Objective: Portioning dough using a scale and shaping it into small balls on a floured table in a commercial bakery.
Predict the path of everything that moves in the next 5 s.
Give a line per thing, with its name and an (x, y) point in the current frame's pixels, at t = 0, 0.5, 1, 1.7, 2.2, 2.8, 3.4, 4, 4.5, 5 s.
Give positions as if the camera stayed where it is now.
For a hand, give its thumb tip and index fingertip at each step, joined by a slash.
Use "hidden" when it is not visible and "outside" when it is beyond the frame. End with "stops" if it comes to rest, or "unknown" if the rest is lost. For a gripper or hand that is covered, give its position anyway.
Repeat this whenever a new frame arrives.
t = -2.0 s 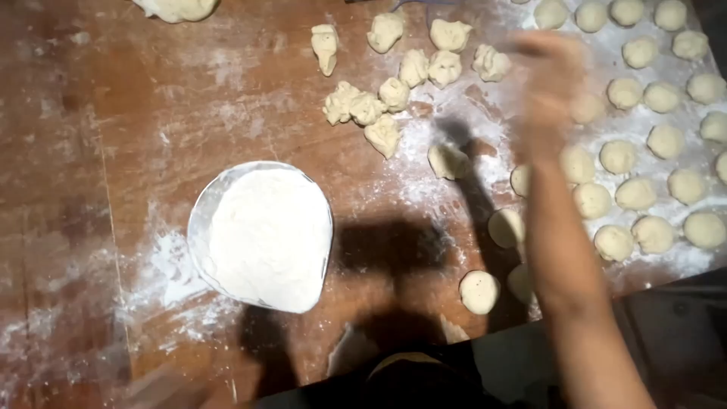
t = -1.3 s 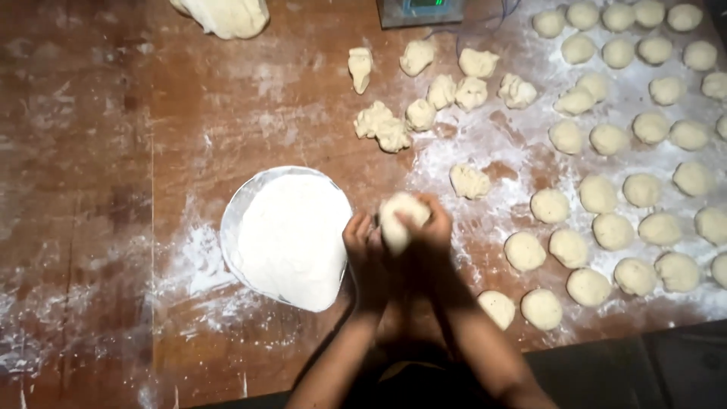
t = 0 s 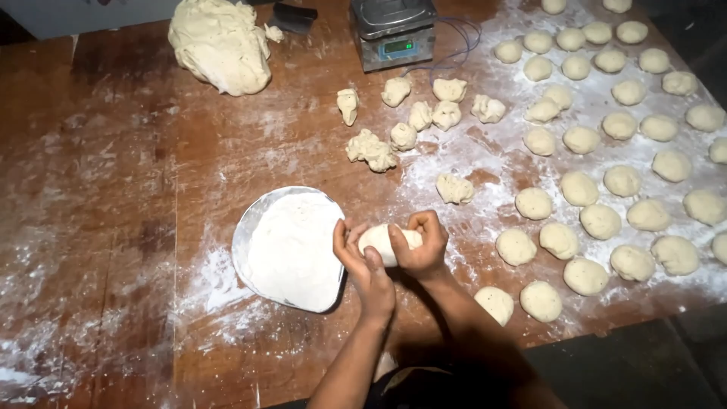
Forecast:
pale dough ball: (387, 243) (365, 259) (394, 247) (374, 255) (388, 281) (391, 265) (402, 259) (416, 271) (418, 276) (414, 279)
left hand: (369, 247)/(361, 223) (324, 237)/(345, 245) (373, 240)/(382, 220) (352, 248)/(364, 259) (363, 237)/(388, 223) (352, 225)/(380, 189) (381, 230)/(393, 197) (378, 241)/(399, 222) (382, 244)/(404, 221) (384, 239)/(403, 216)
right hand: (394, 228)/(409, 227) (395, 227)/(391, 200) (407, 232)/(405, 229) (402, 239)/(402, 199) (383, 301)/(386, 269) (375, 290)/(383, 248) (389, 266)/(396, 222) (396, 281)/(397, 240) stops

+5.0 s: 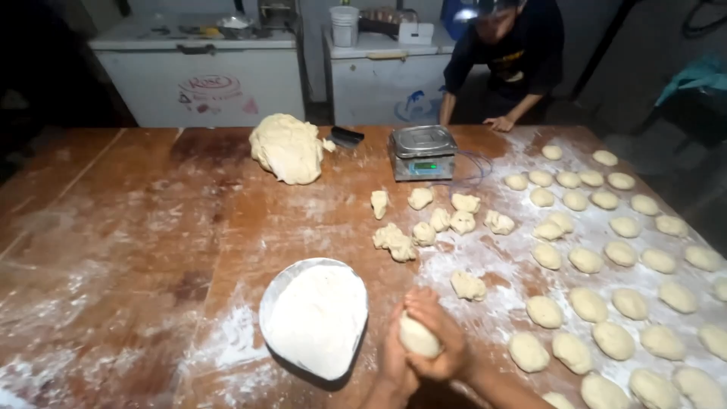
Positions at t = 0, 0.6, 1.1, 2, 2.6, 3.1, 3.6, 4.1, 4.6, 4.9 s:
pale dough ball: (419, 335) (418, 310) (407, 330) (417, 343) (418, 359) (411, 351) (408, 352) (410, 344) (410, 345) (414, 354)
left hand: (395, 306)/(414, 289) (392, 306)/(409, 283) (387, 300)/(411, 276) (399, 312)/(407, 288) (396, 317)/(411, 295) (398, 320)/(415, 300) (395, 327)/(404, 302) (397, 328)/(409, 306) (398, 330)/(408, 306) (398, 329)/(420, 309)
right hand: (406, 335)/(411, 296) (397, 341)/(404, 297) (405, 347)/(414, 299) (404, 361)/(414, 316) (401, 360)/(405, 324) (407, 362)/(410, 322) (405, 359)/(406, 318) (404, 356)/(406, 319) (402, 358)/(403, 311) (400, 354)/(412, 314)

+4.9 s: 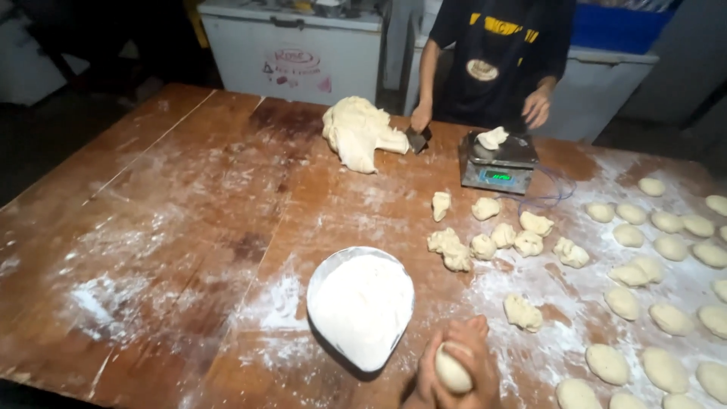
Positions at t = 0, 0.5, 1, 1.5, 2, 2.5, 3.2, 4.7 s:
pale dough ball: (453, 367) (469, 358) (454, 364) (450, 353) (447, 365) (453, 365) hidden (457, 372)
left hand: (440, 337)/(467, 323) (442, 326)/(474, 319) (440, 327)/(466, 311) (430, 318)/(463, 303) (437, 332)/(461, 322) (437, 334)/(446, 316) (477, 344)/(481, 326) (448, 330)/(458, 349)
right hand: (441, 363)/(461, 327) (449, 370)/(465, 331) (440, 377)/(454, 339) (498, 400)/(486, 359) (428, 369)/(445, 342) (438, 362)/(455, 338) (432, 335)/(444, 316) (476, 339)/(474, 353)

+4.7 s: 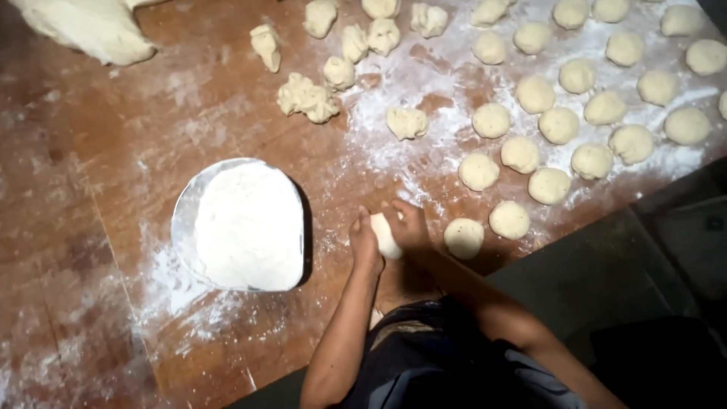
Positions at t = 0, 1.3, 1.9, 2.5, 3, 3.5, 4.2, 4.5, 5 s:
pale dough ball: (386, 235) hidden (435, 220) stops
pale dough ball: (407, 123) (360, 159) (362, 206) (356, 216) (344, 210) (356, 213) (357, 212) (334, 210) (356, 195)
left hand: (359, 209)/(376, 219) (337, 200)/(329, 189) (328, 214)/(355, 200) (311, 220)/(331, 206) (295, 225)/(319, 215) (308, 212)/(324, 201) (331, 217)/(334, 208) (290, 211)/(308, 220) (326, 212)/(328, 202)
right hand: (385, 203)/(390, 214) (355, 152)/(358, 138) (358, 204)/(352, 188) (343, 204)/(351, 210) (352, 218)/(347, 185) (352, 211)/(364, 219) (358, 192)/(359, 203) (339, 206)/(342, 183) (343, 234)/(345, 203)

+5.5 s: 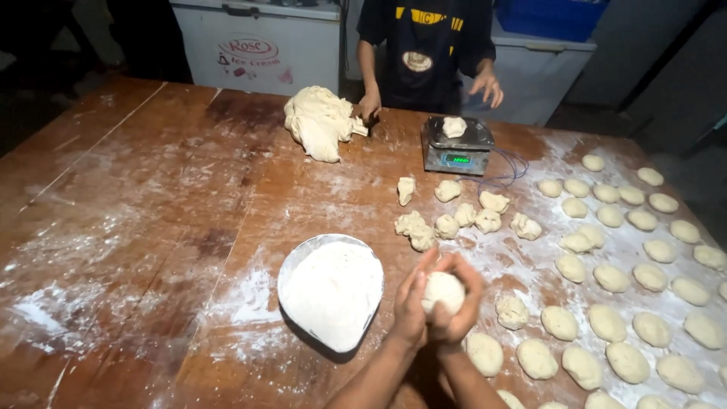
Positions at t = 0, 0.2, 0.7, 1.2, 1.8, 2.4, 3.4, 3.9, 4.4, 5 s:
pale dough ball: (443, 293) (440, 286) (439, 288) (455, 291) (464, 316) (441, 302) (458, 311) (451, 315) (437, 320) (433, 324)
left hand: (419, 268)/(438, 250) (412, 265)/(430, 242) (425, 272)/(446, 253) (434, 281)/(451, 268) (455, 290)/(462, 273) (425, 288)/(447, 284) (443, 291)/(463, 291) (440, 297)/(453, 290) (425, 283)/(430, 286) (418, 283)/(426, 296)
right hand: (439, 303)/(460, 270) (427, 300)/(450, 264) (441, 303)/(457, 266) (450, 305)/(457, 270) (450, 330)/(465, 287) (429, 315)/(442, 281) (437, 326)/(452, 281) (429, 327)/(448, 282) (423, 323)/(440, 288) (420, 333)/(432, 298)

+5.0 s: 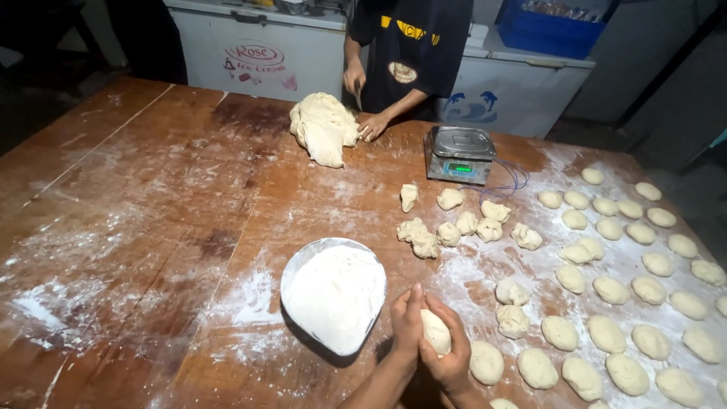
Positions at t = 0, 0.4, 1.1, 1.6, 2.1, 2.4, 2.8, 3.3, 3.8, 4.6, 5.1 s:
pale dough ball: (434, 332) (448, 300) (432, 300) (429, 309) (423, 304) (414, 306) (407, 321) (416, 316) (444, 309) (438, 322) (415, 332)
left hand: (420, 290)/(427, 304) (424, 285)/(433, 284) (409, 293)/(437, 284) (406, 283)/(428, 267) (402, 281)/(421, 263) (394, 286)/(417, 275) (383, 276)/(406, 255) (416, 290)/(424, 266) (429, 292)/(441, 270) (422, 307)/(437, 292) (380, 325)/(377, 308)
right hand: (422, 340)/(434, 305) (429, 300)/(444, 281) (416, 305)/(428, 281) (415, 312)/(428, 280) (404, 320)/(430, 277) (396, 329)/(418, 279) (393, 335)/(400, 293) (405, 331)/(417, 291) (432, 319)/(450, 282) (422, 322)/(437, 294) (407, 329)/(412, 317)

